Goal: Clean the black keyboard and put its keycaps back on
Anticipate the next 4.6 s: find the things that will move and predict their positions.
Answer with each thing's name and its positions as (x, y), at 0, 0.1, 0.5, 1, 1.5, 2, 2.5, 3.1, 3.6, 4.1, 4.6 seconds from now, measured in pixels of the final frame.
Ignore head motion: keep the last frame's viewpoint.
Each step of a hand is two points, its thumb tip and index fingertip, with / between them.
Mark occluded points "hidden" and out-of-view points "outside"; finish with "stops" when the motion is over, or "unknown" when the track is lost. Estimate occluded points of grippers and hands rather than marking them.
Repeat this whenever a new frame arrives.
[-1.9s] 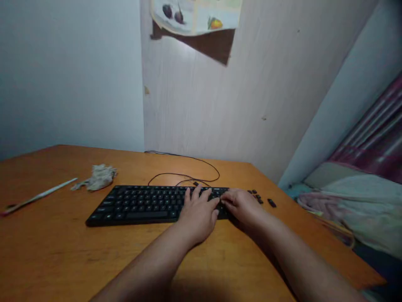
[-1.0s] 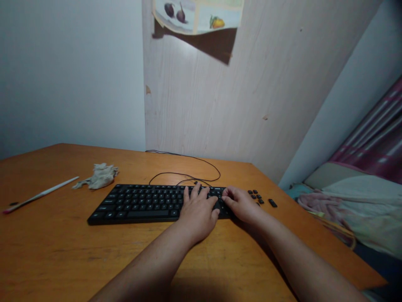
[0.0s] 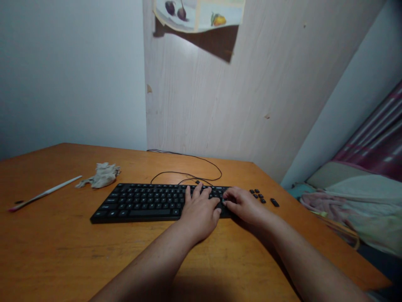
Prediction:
small black keycap: (223, 200) (222, 200) (222, 198) (219, 196) (217, 198) (228, 193) (223, 200) stops
left hand: (220, 210)/(219, 203) (220, 210)/(220, 203) (219, 200)/(222, 199) (220, 199)/(218, 199) (216, 198)/(216, 197) (214, 195)/(215, 192) stops
right hand: (227, 203)/(225, 201) (226, 203)/(225, 201) (225, 200)/(227, 202) (220, 197)/(221, 196) (220, 202)/(214, 199) (229, 197)/(226, 195) (227, 204)/(224, 202) (229, 205)/(222, 204) (231, 207)/(223, 204) (232, 207)/(221, 200) (233, 210)/(221, 198)

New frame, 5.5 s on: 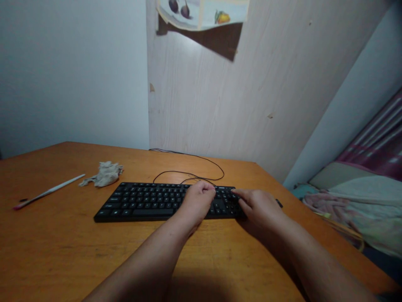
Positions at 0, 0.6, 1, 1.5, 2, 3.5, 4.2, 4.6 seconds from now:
small black keycap: hidden hidden hidden hidden hidden (236, 183) (222, 193) (222, 196)
left hand: (214, 193)/(216, 192) (214, 194)/(215, 192) (214, 194)/(215, 192) (215, 195)/(216, 192) (216, 196)/(215, 193) (222, 195)/(221, 193) stops
right hand: (240, 203)/(230, 194) (236, 206)/(227, 204) (237, 205)/(227, 204) (240, 198)/(231, 196) (266, 184)/(261, 182) (237, 185)/(237, 185) (223, 199)/(221, 196) (223, 202)/(219, 199)

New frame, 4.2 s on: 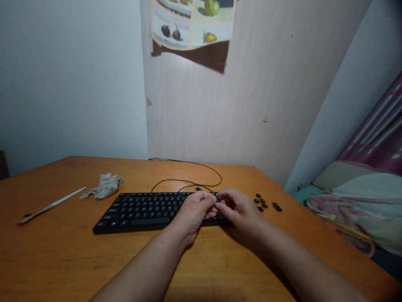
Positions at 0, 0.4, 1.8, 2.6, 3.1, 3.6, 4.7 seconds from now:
small black keycap: (217, 200) (218, 203) (229, 206) (229, 205) (228, 206) (228, 206) hidden
right hand: (219, 206)/(217, 202) (220, 208)/(215, 205) (233, 208)/(230, 207) (233, 208)/(232, 215) (229, 211)/(229, 212) (239, 206)/(233, 207) (272, 180)/(266, 178)

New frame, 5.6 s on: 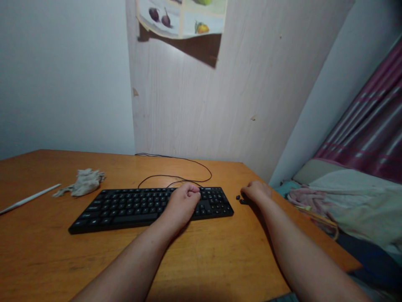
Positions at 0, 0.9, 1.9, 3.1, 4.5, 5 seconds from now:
small black keycap: (242, 193) (206, 196) (206, 202) (221, 198) stops
left hand: (200, 196)/(199, 192) (207, 198)/(207, 194) (206, 205)/(205, 193) (201, 196)/(201, 190) (203, 198)/(204, 195) (203, 199)/(204, 196)
right hand: (244, 190)/(248, 193) (209, 198)/(206, 196) (210, 209)/(204, 207) (224, 201)/(221, 203) stops

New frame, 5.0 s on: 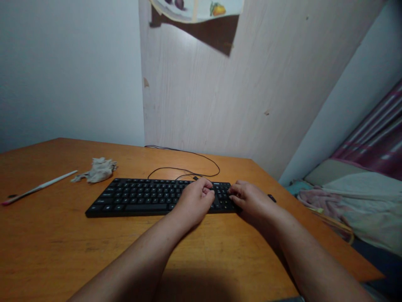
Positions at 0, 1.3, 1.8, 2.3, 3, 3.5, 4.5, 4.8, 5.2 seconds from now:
left hand: (211, 193)/(213, 190) (213, 195)/(216, 194) (214, 196)/(216, 196) (214, 196)/(216, 197) (209, 195)/(210, 195) stops
right hand: (233, 198)/(231, 198) (235, 199)/(235, 202) (235, 200)/(234, 203) (235, 200)/(234, 203) (236, 198)/(232, 197) (235, 198)/(231, 198) (240, 190)/(235, 191) (240, 195)/(233, 198) (239, 199)/(231, 201)

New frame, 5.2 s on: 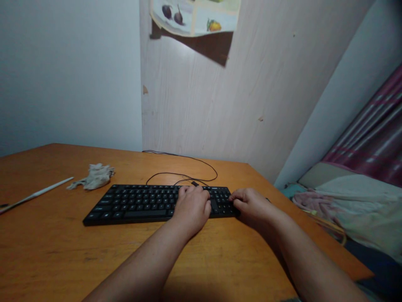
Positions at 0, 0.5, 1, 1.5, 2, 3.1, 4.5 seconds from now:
small black keycap: hidden (244, 198) (244, 198) (243, 197) (235, 192) (222, 204) (222, 205)
left hand: (208, 202)/(209, 203) (206, 200)/(206, 201) (206, 199)/(206, 201) (207, 201)/(207, 202) (207, 201)/(207, 202) (216, 211)/(223, 209) (215, 212)/(225, 208)
right hand: (237, 203)/(230, 205) (260, 179)/(253, 177) (250, 197)/(249, 197) (245, 200)/(244, 198) (236, 195)/(234, 193) (223, 208)/(220, 208) (225, 208)/(220, 208)

